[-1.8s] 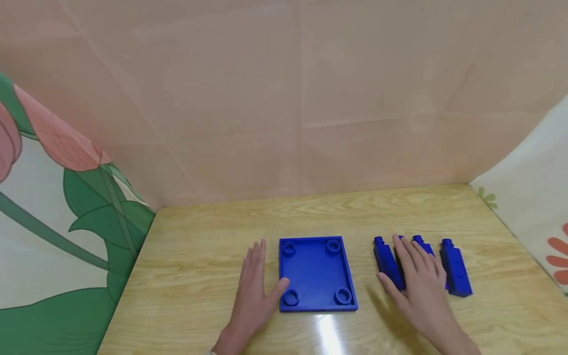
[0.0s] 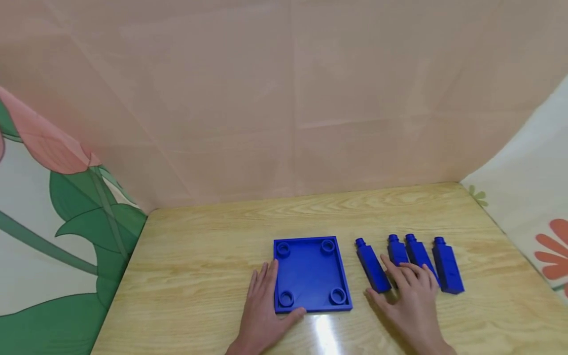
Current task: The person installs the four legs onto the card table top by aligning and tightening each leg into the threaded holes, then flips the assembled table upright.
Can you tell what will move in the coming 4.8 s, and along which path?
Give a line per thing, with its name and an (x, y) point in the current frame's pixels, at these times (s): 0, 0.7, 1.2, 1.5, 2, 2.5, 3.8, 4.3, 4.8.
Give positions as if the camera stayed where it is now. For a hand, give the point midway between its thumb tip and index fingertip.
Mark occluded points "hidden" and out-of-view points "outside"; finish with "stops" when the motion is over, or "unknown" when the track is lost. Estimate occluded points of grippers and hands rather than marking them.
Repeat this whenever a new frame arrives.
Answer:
blue plastic table leg: (372, 265) (374, 265) (378, 266) (381, 266) (365, 243) (329, 233) (285, 232) (283, 233) (282, 236)
right hand: (385, 275) (395, 270) (404, 269) (404, 267) (389, 238) (347, 228) (291, 222) (287, 223) (285, 225)

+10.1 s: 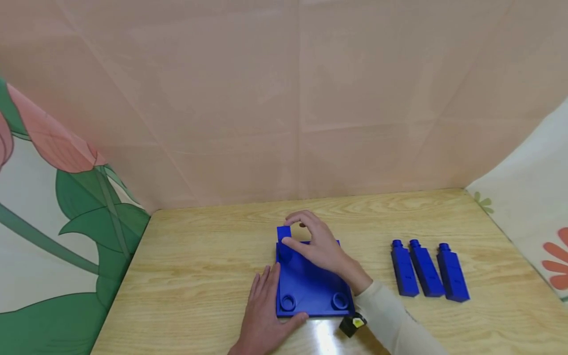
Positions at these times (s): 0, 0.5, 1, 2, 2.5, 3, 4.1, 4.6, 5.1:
right hand: (295, 233) (294, 234) (299, 231) (393, 259) (421, 271) (424, 277) (415, 278) (411, 279) (416, 278)

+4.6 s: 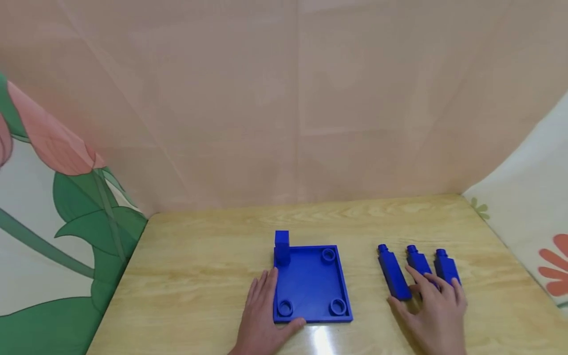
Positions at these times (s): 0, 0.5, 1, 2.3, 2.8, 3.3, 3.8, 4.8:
blue plastic table leg: (394, 272) (393, 272) (397, 274) (404, 265) (373, 257) (348, 239) (336, 238) (331, 243)
right hand: (409, 284) (414, 283) (429, 282) (428, 257) (387, 243) (358, 225) (348, 226) (344, 230)

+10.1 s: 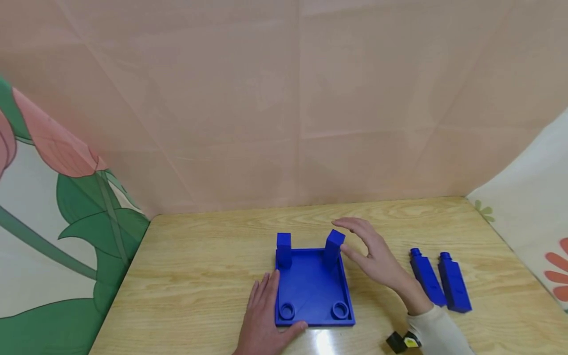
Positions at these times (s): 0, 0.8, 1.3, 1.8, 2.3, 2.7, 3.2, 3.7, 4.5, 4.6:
right hand: (347, 236) (348, 238) (348, 237) (378, 256) (429, 275) (447, 277) (442, 284) (442, 287) (436, 288) (436, 288)

